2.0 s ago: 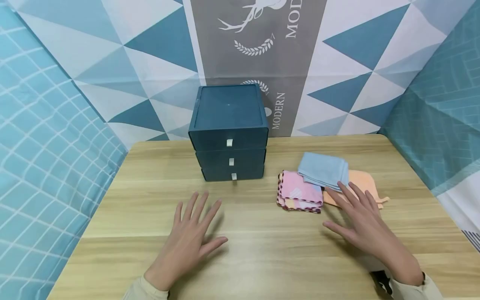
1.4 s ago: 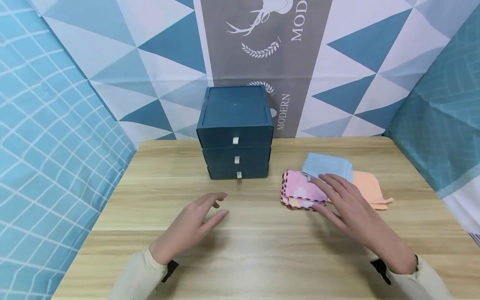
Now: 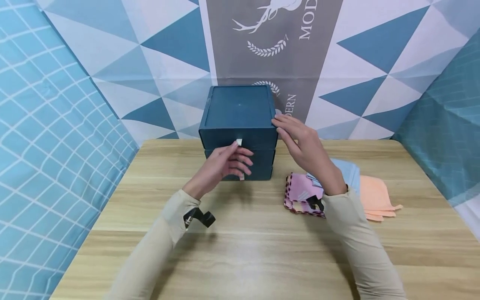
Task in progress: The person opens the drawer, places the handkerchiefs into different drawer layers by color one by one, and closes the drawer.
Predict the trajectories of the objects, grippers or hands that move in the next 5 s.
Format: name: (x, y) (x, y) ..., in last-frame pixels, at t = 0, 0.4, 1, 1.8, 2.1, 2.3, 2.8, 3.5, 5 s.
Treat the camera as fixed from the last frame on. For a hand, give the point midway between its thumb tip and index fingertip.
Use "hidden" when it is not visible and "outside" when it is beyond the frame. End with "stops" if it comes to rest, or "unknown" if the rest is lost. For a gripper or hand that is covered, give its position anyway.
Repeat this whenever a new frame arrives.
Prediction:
dark teal plastic drawer with white tab: (239, 137) (239, 137) (239, 138) (239, 139) (239, 140) (239, 140) (238, 146) (239, 162) (238, 174)
left hand: (241, 149) (242, 148) (242, 150) (243, 153) (244, 153) (243, 154) (243, 162) (244, 181) (245, 194)
right hand: (272, 127) (272, 125) (273, 125) (274, 123) (275, 123) (273, 124) (273, 125) (272, 127) (298, 135)

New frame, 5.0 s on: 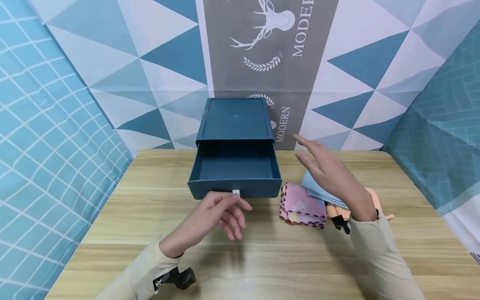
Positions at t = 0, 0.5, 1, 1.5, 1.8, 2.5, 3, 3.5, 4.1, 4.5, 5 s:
light blue handkerchief: (319, 189) (319, 189) (319, 189) (319, 189) (327, 188) (327, 186) (321, 177) (312, 163) (292, 141) (278, 140) (258, 138)
right hand: (292, 146) (312, 155) (324, 164) (332, 173) (335, 179) (331, 171) (325, 163) (324, 150) (331, 127) (326, 123) (295, 121)

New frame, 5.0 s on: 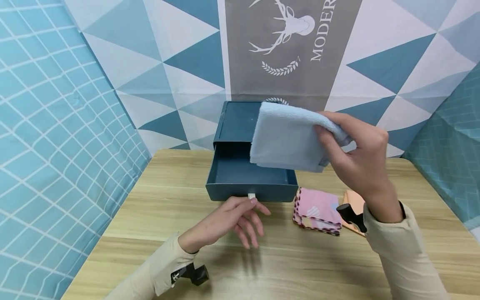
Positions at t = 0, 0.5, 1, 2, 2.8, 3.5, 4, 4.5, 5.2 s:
light blue handkerchief: (291, 137) (262, 142) (254, 150) (251, 161) (248, 164) (243, 166) (245, 164) (253, 160) (253, 160)
right hand: (314, 124) (281, 127) (270, 137) (262, 151) (255, 154) (247, 164) (247, 171) (264, 132) (278, 138)

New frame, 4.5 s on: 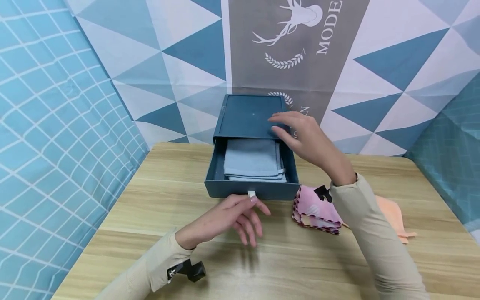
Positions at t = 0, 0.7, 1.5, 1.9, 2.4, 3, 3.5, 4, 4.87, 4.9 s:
dark teal plastic drawer with white tab: (252, 186) (252, 186) (253, 185) (254, 184) (253, 179) (253, 169) (253, 157) (253, 147) stops
left hand: (260, 208) (260, 208) (261, 206) (264, 204) (263, 198) (262, 185) (261, 171) (260, 158) (258, 183) (258, 181)
right hand: (267, 127) (281, 135) stops

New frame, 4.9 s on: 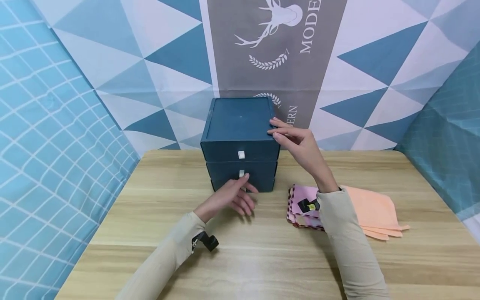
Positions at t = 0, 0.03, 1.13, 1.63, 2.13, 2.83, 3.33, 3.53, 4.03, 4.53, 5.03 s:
dark teal plastic drawer with white tab: (241, 169) (241, 169) (233, 175) (230, 185) (231, 187) (231, 204) (233, 205) (232, 205) (234, 209) (240, 206) (233, 209)
left hand: (248, 185) (249, 184) (245, 185) (241, 199) (243, 204) (241, 227) (253, 225) (254, 225) (257, 232) stops

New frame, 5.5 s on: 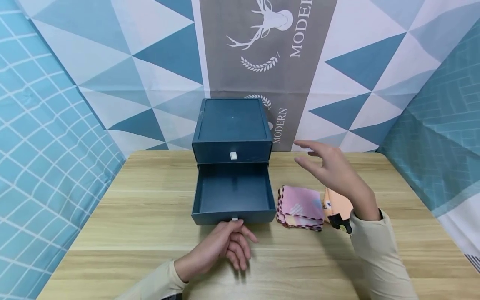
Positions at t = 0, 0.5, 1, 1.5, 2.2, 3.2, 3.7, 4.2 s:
pink patterned handkerchief: (301, 207) (301, 207) (301, 207) (301, 205) (304, 202) (313, 188) (313, 186) (320, 179)
right hand: (292, 151) (290, 170) (296, 179) (302, 193) (309, 189) (308, 177) (309, 174) (317, 170)

